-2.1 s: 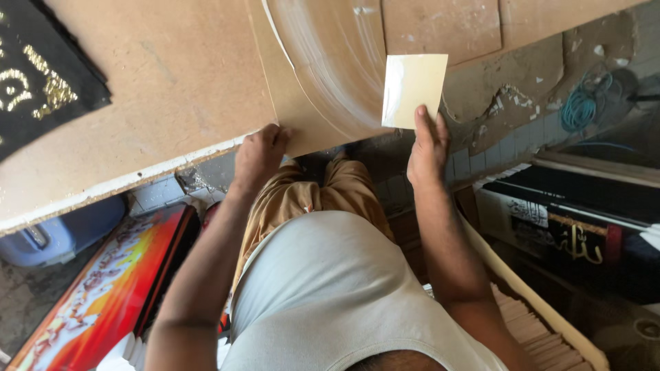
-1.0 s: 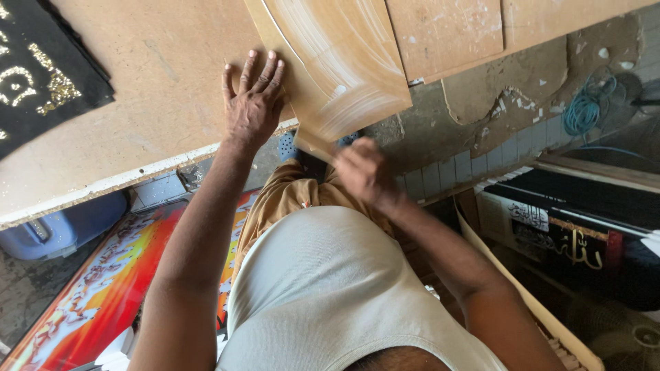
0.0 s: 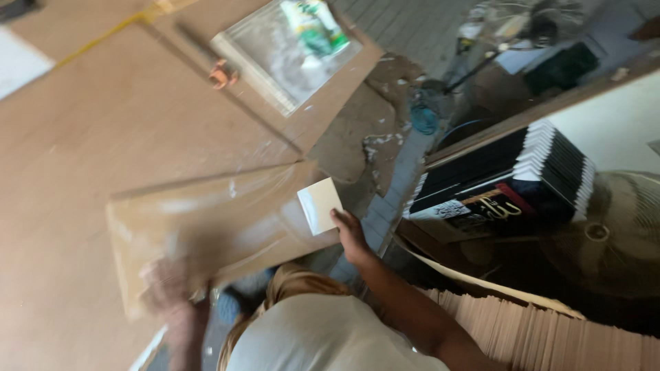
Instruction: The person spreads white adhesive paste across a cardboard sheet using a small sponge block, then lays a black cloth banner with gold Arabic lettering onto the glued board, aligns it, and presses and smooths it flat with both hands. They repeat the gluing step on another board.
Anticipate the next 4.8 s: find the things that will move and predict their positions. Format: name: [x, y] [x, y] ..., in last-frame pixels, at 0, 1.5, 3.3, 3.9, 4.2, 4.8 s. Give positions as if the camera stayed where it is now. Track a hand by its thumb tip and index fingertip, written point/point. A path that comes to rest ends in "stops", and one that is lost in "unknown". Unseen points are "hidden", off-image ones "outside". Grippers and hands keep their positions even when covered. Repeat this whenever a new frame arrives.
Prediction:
small cardboard glue spreader: [321, 206] [219, 268] [290, 107] stops
brown rectangular cardboard sheet: [219, 235] [171, 214] [139, 260] stops
left hand: [212, 280]/[180, 257] [183, 316]/[95, 325] outside outside outside unknown
right hand: [332, 212]/[327, 213] [238, 257]/[242, 257] [327, 118]/[311, 120] [323, 142]/[296, 152] [279, 143]/[253, 158] [291, 152]/[269, 165]

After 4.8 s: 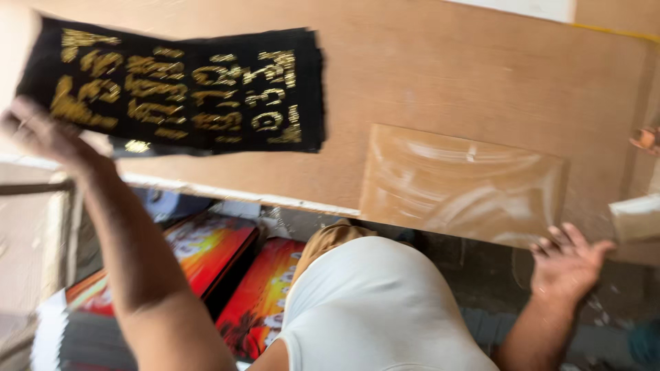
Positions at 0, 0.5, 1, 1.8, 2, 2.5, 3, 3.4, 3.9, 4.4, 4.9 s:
black cloth with gold Arabic lettering: [170, 91] [250, 119] [370, 72] outside outside outside [616, 313] [495, 245] [457, 191] [456, 185] [462, 177]
left hand: [4, 95]/[11, 89] [223, 91]/[209, 87] [333, 75]/[302, 8] [617, 237]/outside outside [604, 289]/[620, 284] [427, 242]/[435, 230] [363, 203]/[363, 196] [370, 131]/[371, 129] [366, 128]/[364, 124] [366, 124]/[364, 121]
right hand: [610, 249]/[565, 227] [459, 173]/[489, 140] [408, 38]/[427, 16] outside outside outside outside [597, 248]/[599, 250] [559, 171]/[561, 174] [559, 164]/[557, 164] [572, 161]/[574, 158]

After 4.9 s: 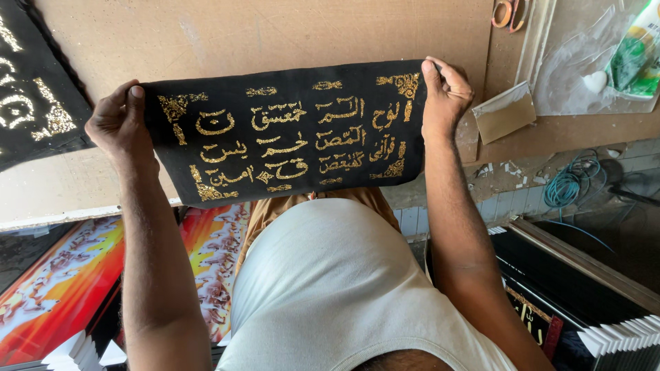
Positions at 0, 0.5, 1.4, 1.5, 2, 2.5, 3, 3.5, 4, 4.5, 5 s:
black cloth with gold Arabic lettering: [283, 134] [287, 132] [285, 130] [284, 131] [281, 133] [274, 115] [278, 109] [285, 103] [318, 90] [292, 100] [289, 109]
left hand: [139, 89]/[135, 84] [134, 85]/[134, 86] [134, 83]/[138, 88] [136, 83]/[141, 88] [140, 91]/[145, 107] [137, 121]/[141, 126] [107, 107]/[128, 113] [109, 103]/[139, 92] [129, 80]/[163, 78] [101, 94]/[133, 59] [157, 91]/[124, 92]
right hand: [427, 65]/[430, 60] [428, 62]/[432, 57] [424, 58]/[426, 61] [423, 58]/[425, 60] [429, 70]/[438, 90] [436, 84]/[433, 85] [465, 74]/[463, 71] [477, 76]/[459, 73] [481, 58]/[453, 55] [478, 64]/[461, 61] [427, 77]/[440, 70]

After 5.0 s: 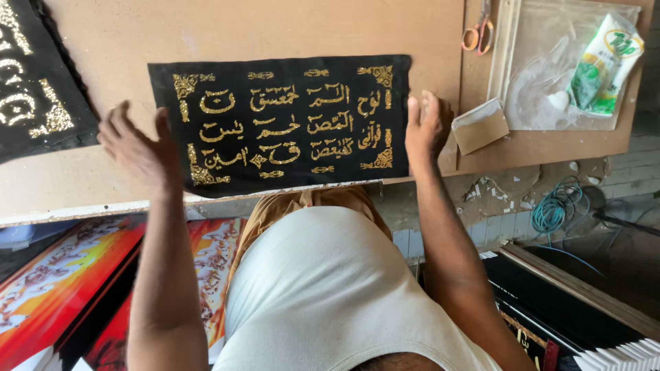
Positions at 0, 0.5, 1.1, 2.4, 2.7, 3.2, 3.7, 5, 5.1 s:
black cloth with gold Arabic lettering: [284, 124] [284, 124] [284, 124] [284, 124] [284, 124] [285, 151] [282, 151] outside outside
left hand: [162, 105]/[132, 106] [237, 142]/[191, 111] [237, 110]/[188, 75] [247, 113]/[199, 80] [274, 160]/[241, 124] [252, 225]/[208, 170] [220, 215]/[184, 191] outside outside
right hand: [410, 100]/[422, 94] [354, 140]/[390, 102] [349, 108]/[385, 65] [342, 116]/[375, 71] [333, 158]/[356, 114] [355, 203]/[362, 151] [357, 191]/[360, 150] [249, 133]/[282, 81] [254, 136]/[287, 85]

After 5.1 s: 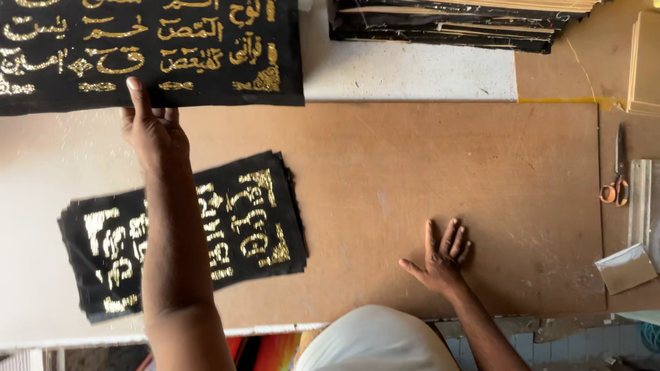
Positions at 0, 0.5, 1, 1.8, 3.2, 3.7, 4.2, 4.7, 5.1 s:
small cardboard glue spreader: [626, 270] [626, 270] [626, 270] [626, 270] outside outside outside outside outside
black cloth with gold Arabic lettering: [129, 29] [173, 31] hidden hidden hidden hidden hidden hidden hidden
black cloth with gold Arabic lettering: hidden hidden hidden hidden hidden hidden [483, 172] [522, 134] [594, 139]
brown rectangular cardboard sheet: hidden hidden hidden hidden outside outside outside [655, 75] [655, 75]
left hand: [131, 85]/[137, 83] [161, 58]/[163, 63] unknown
right hand: [403, 265]/[434, 223] [404, 267]/[438, 227] [426, 265]/[442, 228] [620, 286]/outside outside outside outside outside outside

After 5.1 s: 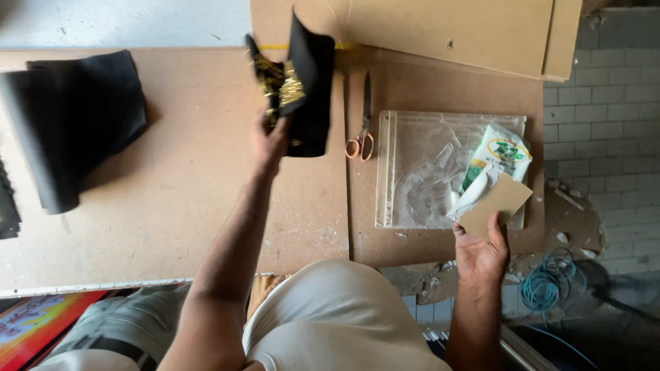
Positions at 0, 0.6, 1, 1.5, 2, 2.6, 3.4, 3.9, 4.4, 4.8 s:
small cardboard glue spreader: [490, 204] [500, 237] [483, 220] [397, 196] [324, 171] [365, 191] [517, 261] [530, 233] [474, 170] [422, 178]
black cloth with gold Arabic lettering: [296, 91] [393, 79] [313, 102] [119, 104] outside outside stops
black cloth with gold Arabic lettering: [74, 122] [74, 122] [74, 122] [74, 122] outside hidden hidden hidden hidden hidden
brown rectangular cardboard sheet: [449, 28] [449, 28] [449, 28] [449, 28] [449, 28] [449, 28] [442, 27] [397, 22] [73, 130] [245, 177]
left hand: [286, 110]/[282, 104] [392, 114]/[365, 105] [290, 139]/[272, 119] [138, 157]/[132, 150] outside [22, 171]/outside [375, 28]/[358, 24] [316, 21]/[310, 30] [36, 208]/outside [327, 202]/[310, 168]
right hand: [499, 215]/[497, 198] [506, 250]/[505, 236] [491, 235]/[490, 220] [410, 210]/[409, 192] [339, 186]/[337, 171] [379, 208]/[377, 188] [525, 277]/[524, 258] [535, 251]/[530, 236] [486, 182]/[479, 166] [438, 187]/[429, 173]

